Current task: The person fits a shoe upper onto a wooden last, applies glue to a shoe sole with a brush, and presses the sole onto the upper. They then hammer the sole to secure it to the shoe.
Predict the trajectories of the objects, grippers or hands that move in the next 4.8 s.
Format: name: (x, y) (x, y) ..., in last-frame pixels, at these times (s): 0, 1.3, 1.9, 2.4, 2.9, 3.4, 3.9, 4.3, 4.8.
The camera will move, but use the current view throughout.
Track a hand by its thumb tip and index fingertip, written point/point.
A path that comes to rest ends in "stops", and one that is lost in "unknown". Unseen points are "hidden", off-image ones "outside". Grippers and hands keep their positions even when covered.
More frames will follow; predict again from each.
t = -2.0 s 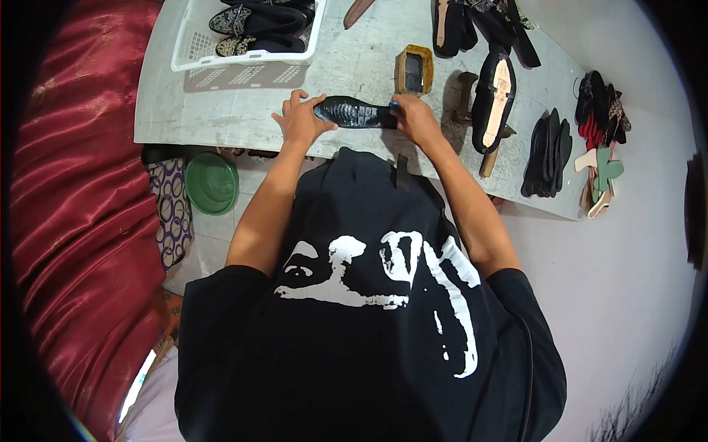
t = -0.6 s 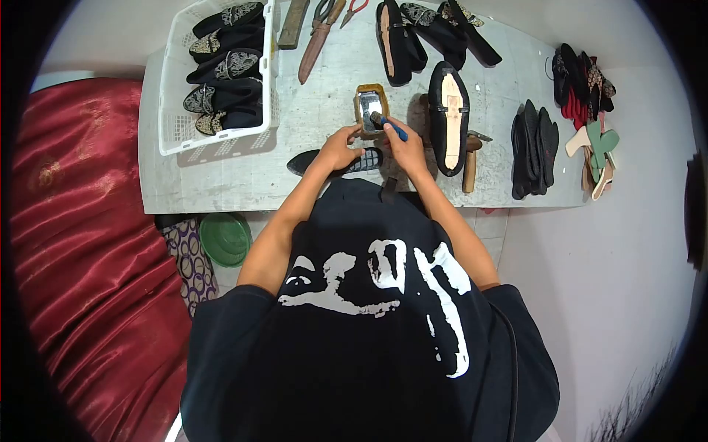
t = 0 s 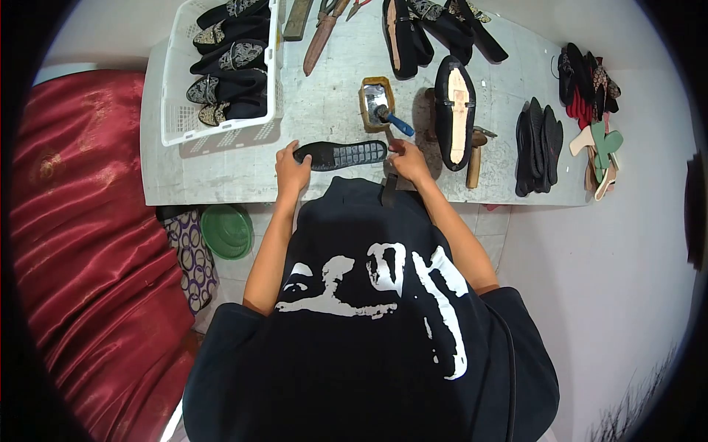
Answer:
black rubber shoe sole: (341, 155) (354, 177) (435, 145) (465, 112) (452, 113) (453, 117) (450, 134) (454, 134) (456, 139)
black shoe upper on last: (455, 113) (455, 113) (455, 113) (455, 113) (455, 113) (446, 116) (446, 137) hidden hidden
left hand: (307, 156)/(295, 140) (321, 173)/(326, 151) (388, 87)/(393, 64) (456, 52)/(454, 42) (455, 56)/(451, 50) (451, 60)/(450, 58) (458, 83)/(458, 77) (460, 82)/(464, 76) (477, 111)/(466, 76)
right hand: (393, 156)/(393, 141) (381, 197)/(393, 176) (494, 195)/(510, 183) (473, 173)/(482, 177) (452, 169)/(459, 175) (441, 160)/(486, 138) (428, 177)/(468, 145) (437, 185)/(461, 143) (471, 175)/(478, 153)

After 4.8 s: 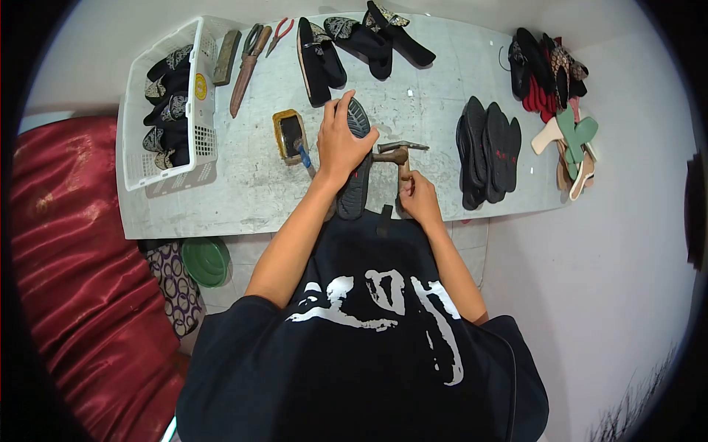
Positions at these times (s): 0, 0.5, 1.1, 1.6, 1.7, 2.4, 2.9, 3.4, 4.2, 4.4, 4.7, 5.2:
wooden-handled hammer: (405, 170) (429, 148) (395, 114) (392, 125) (391, 123) (396, 114) (387, 120) (389, 119) (393, 128) (390, 137) (386, 137) (399, 147)
left hand: (373, 127)/(353, 92) (381, 132)/(352, 94) (379, 131)/(351, 93) (378, 130)/(352, 95) (377, 130)/(351, 96) (376, 129)/(351, 96) (375, 129)/(351, 93) (376, 132)/(351, 93) (377, 131)/(352, 94) (379, 132)/(354, 94) (374, 139)/(358, 93) (374, 141)/(363, 102)
right hand: (396, 195)/(404, 170) (421, 163)/(424, 162) (384, 136)/(395, 111) (383, 147)/(392, 126) (383, 147)/(392, 127) (379, 134)/(381, 129) (377, 141)/(377, 132) (374, 142)/(378, 136) (376, 147)/(388, 148) (375, 154)/(384, 153) (384, 153)/(381, 140) (382, 167)/(386, 142)

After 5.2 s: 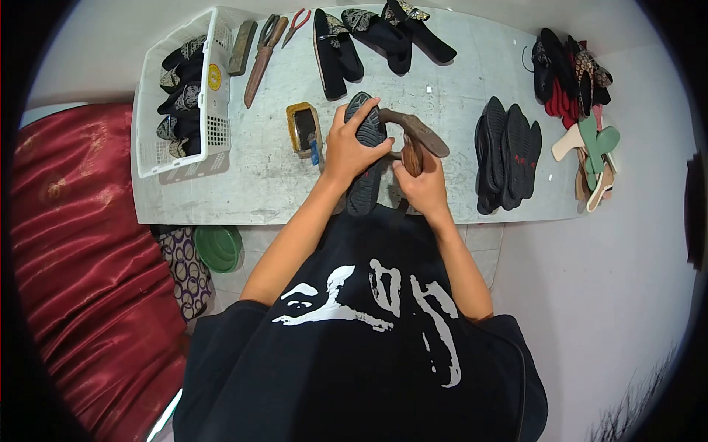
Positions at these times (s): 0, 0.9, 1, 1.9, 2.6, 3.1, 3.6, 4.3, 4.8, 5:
wooden-handled hammer: (413, 147) (400, 152) (397, 149) (393, 125) (404, 150) (406, 164) (393, 159) (384, 125) (374, 122) (369, 131)
left hand: (387, 139)/(377, 98) (391, 141)/(368, 92) (392, 141)/(364, 90) (389, 138)/(362, 89) (387, 159)/(368, 94) (385, 159)/(371, 99) (384, 157)/(370, 99) (386, 158)/(358, 95) stops
right hand: (394, 167)/(399, 141) (392, 168)/(392, 156) (389, 169)/(390, 156) (382, 140)/(383, 132) (402, 155)/(398, 164) (398, 167)/(400, 171) (389, 166)/(392, 168) (380, 135)/(389, 147) (368, 131)/(377, 142) (365, 138)/(376, 148)

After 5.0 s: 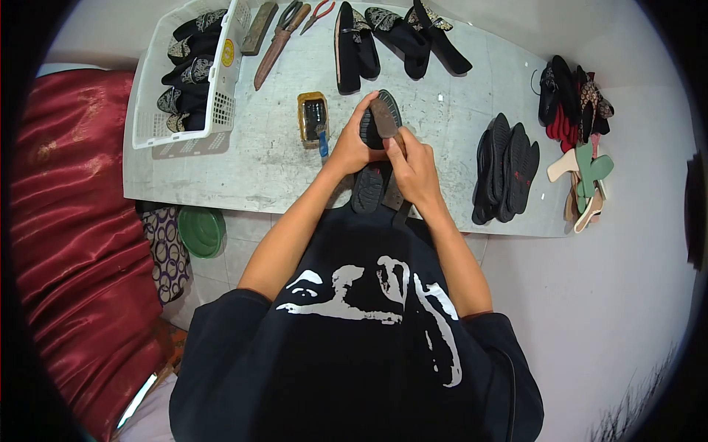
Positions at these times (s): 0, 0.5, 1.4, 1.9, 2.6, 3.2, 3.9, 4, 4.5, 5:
wooden-handled hammer: (389, 129) (383, 134) (380, 155) (381, 159) (391, 169) (404, 176) (395, 174) (390, 169) (388, 160) (396, 136)
left hand: (397, 153)/(376, 90) (390, 151)/(377, 93) (381, 143)/(374, 91) (397, 154)/(376, 91) (400, 159)/(378, 92) (395, 158)/(378, 94) (399, 159)/(378, 92) (401, 161)/(378, 91) (391, 148)/(376, 90) (397, 156)/(376, 91)
right hand: (386, 136)/(393, 147) (380, 145)/(388, 156) (375, 163)/(379, 164) (379, 171)/(381, 160) (388, 177)/(394, 180) (401, 181)/(403, 179) (391, 182)/(395, 183) (387, 180)/(393, 180) (384, 169)/(386, 160) (394, 146)/(400, 156)

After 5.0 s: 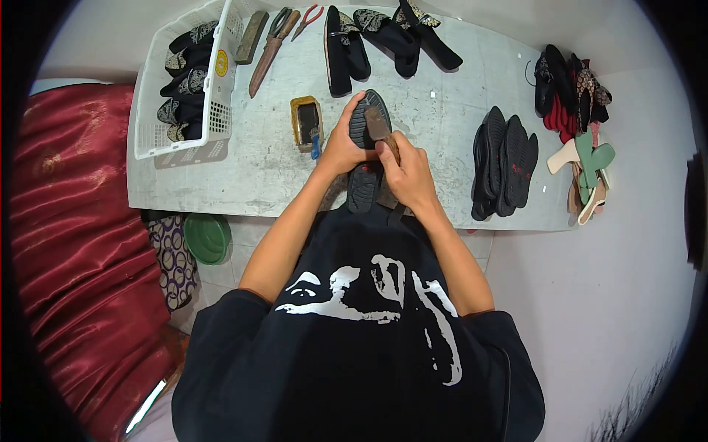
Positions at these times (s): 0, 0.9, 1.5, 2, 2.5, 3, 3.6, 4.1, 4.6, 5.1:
wooden-handled hammer: (383, 134) (370, 152) (400, 172) (407, 154) (396, 122) (384, 138) (385, 164) (386, 166) (382, 168) (380, 156)
right hand: (380, 144)/(389, 153) (366, 164)/(376, 166) (392, 179)/(393, 170) (396, 162)/(403, 167) (387, 130)/(393, 143) (379, 147)/(389, 156) (383, 173)/(386, 172) (380, 175)/(383, 171) (376, 178)/(380, 172) (369, 165)/(375, 157)

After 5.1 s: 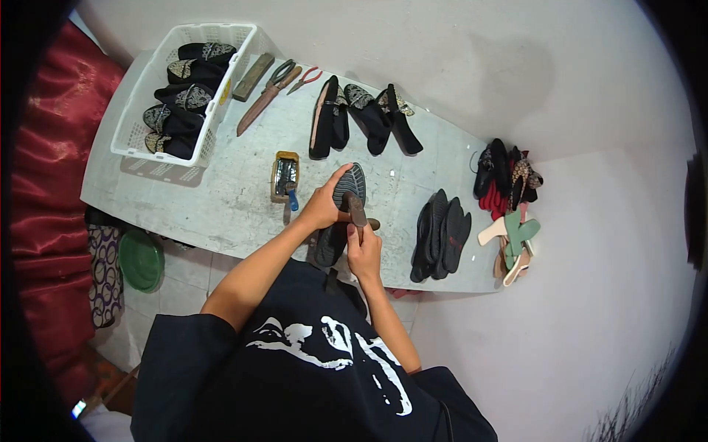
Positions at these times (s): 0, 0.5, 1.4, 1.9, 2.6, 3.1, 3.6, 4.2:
wooden-handled hammer: (358, 219) (371, 196) (361, 213) (369, 193) (379, 207) (365, 202) (359, 213) (362, 231)
left hand: (357, 217)/(350, 163) (359, 216)/(350, 165) (353, 214)/(350, 163) (360, 219)/(351, 164) (347, 230)/(352, 172) (347, 231)/(351, 173) (338, 229)/(354, 185) (338, 235)/(356, 178)
right hand: (350, 225)/(352, 219) (361, 204)/(357, 214) (350, 217)/(352, 223) (364, 200)/(364, 206) (372, 209)/(371, 217) (359, 210)/(359, 218) (350, 220)/(349, 224) (355, 235)/(356, 243)

